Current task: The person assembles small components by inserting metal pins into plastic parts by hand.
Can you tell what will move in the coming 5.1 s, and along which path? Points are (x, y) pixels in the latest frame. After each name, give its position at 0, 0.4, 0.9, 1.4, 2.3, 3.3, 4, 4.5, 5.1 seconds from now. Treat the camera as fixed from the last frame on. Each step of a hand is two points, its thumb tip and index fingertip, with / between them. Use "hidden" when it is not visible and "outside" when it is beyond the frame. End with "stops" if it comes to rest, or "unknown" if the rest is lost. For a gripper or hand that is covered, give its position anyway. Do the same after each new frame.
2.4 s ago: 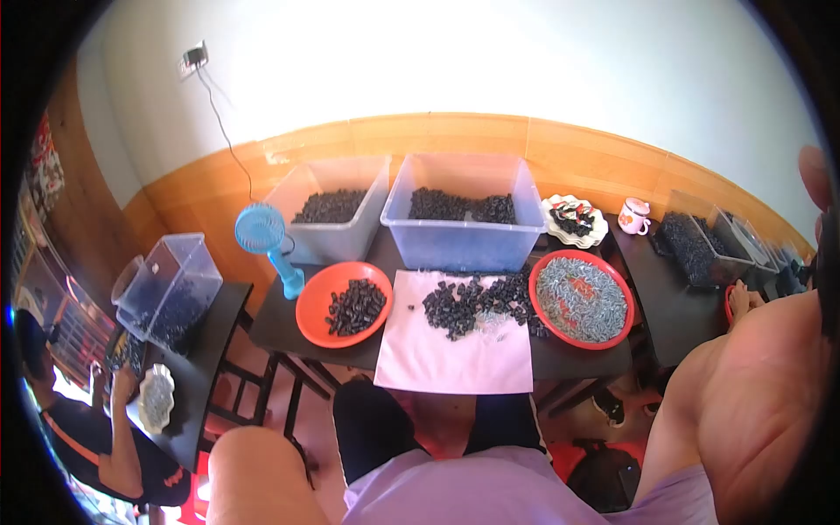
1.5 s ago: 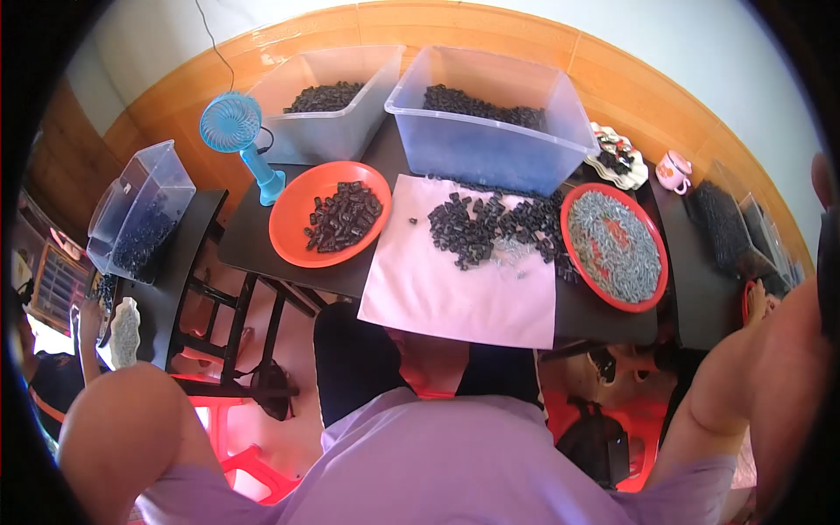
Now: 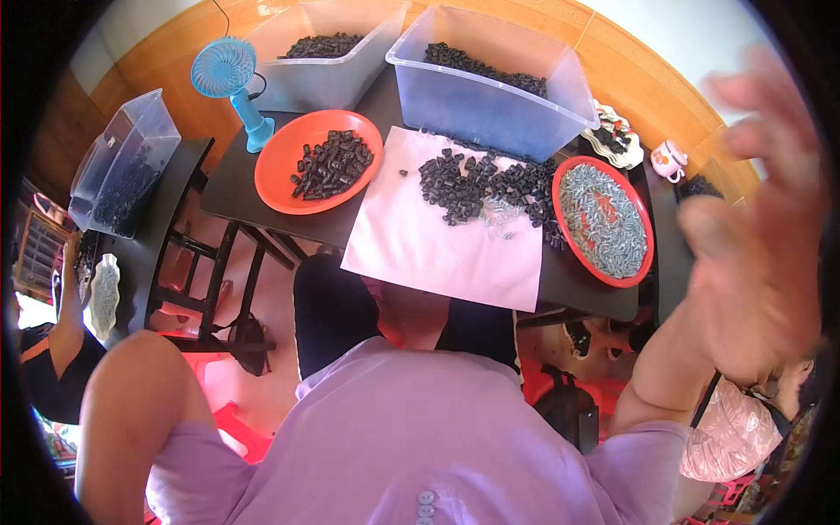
small black plastic housing: hidden hidden hidden hidden (438, 229) (439, 234) (430, 229) (419, 227) (413, 230)
left hand: (240, 322)/(211, 255) (481, 246)/(486, 240) (462, 234)/(472, 226) (415, 223)/(419, 215) (432, 237)/(436, 225) (430, 242)/(432, 236) (423, 231)/(432, 233) (414, 234)/(418, 231) (407, 239)/(413, 236)

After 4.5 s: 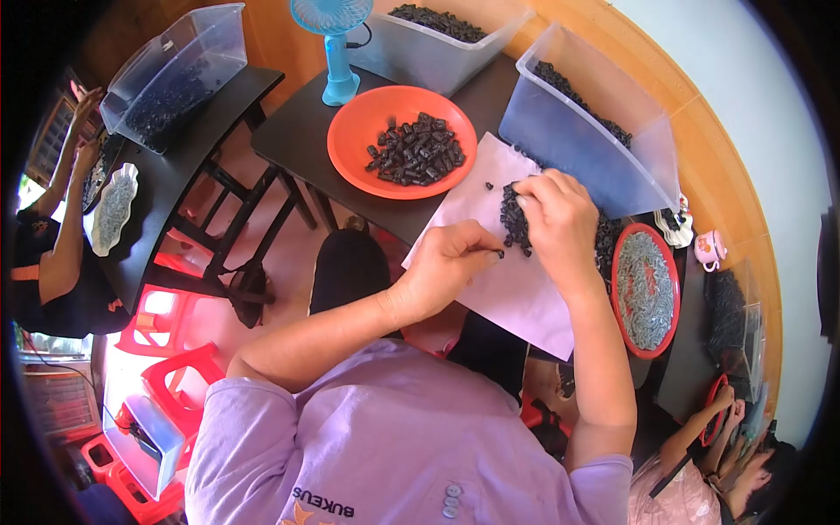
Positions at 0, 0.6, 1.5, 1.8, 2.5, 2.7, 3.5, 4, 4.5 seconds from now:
small black plastic cap: (488, 185) hidden hidden hidden hidden hidden (516, 250) stops
right hand: (525, 202)/(523, 197) (492, 185)/(489, 182) (488, 185)/(489, 184) (488, 182)/(486, 185) (495, 190)/(492, 189) (525, 224)/(517, 213) (527, 250)/(519, 228) (527, 252)/(514, 238) (529, 253)/(513, 238)

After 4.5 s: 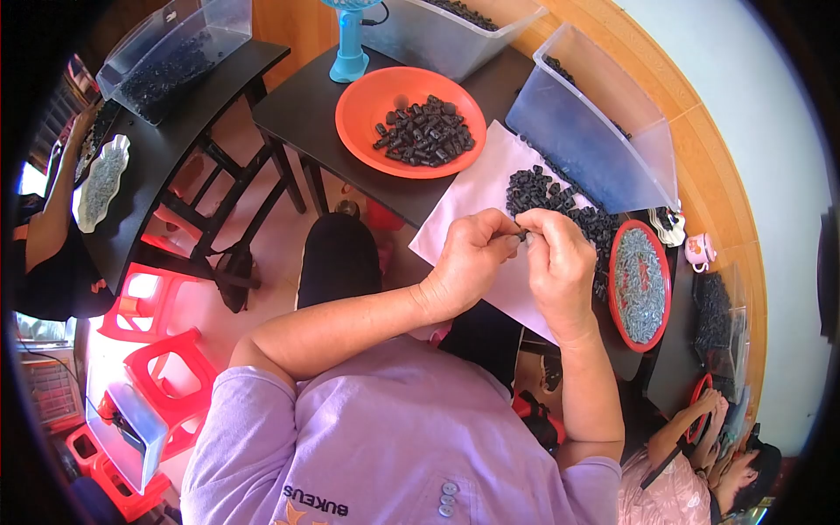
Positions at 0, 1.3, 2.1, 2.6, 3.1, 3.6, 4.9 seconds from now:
small black plastic housing: (520, 235) hidden hidden hidden (495, 247) (503, 239) hidden
left hand: (514, 243)/(517, 241) (509, 242)/(515, 243) (515, 249)/(523, 252) (517, 231)/(523, 236) (493, 188)/(517, 217) (483, 164)/(526, 204) (494, 149)/(521, 183)
right hand: (539, 238)/(527, 222) (511, 251)/(517, 230) (521, 255)/(534, 237) (549, 240)/(554, 219) (546, 230)/(549, 219) (527, 246)/(524, 228) (510, 227)/(514, 226)

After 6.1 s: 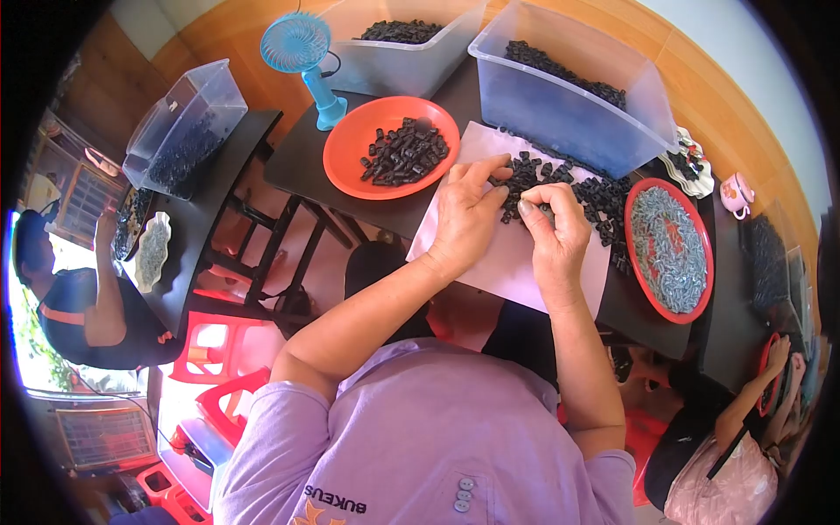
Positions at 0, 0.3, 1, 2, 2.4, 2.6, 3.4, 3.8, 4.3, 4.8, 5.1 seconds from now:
small black plastic housing: hidden hidden (497, 202) (483, 217) (462, 213) (447, 228) (479, 213) (485, 216) (487, 221) stops
left hand: (501, 192)/(506, 163) (506, 191)/(508, 167) (496, 209)/(508, 197) (484, 223)/(489, 201) (455, 218)/(466, 220) (438, 235)/(447, 234) (470, 218)/(476, 215) (482, 224)/(486, 223) (482, 227)/(486, 230) stops
right hand: (522, 207)/(530, 203) (528, 202)/(532, 200) (515, 201)/(516, 199) (496, 226)/(492, 211) (490, 216)/(488, 208) (494, 210)/(481, 203) (495, 213)/(495, 202) (497, 217)/(497, 204) (500, 216)/(498, 200) (498, 217)/(500, 200) (492, 218)/(492, 201)

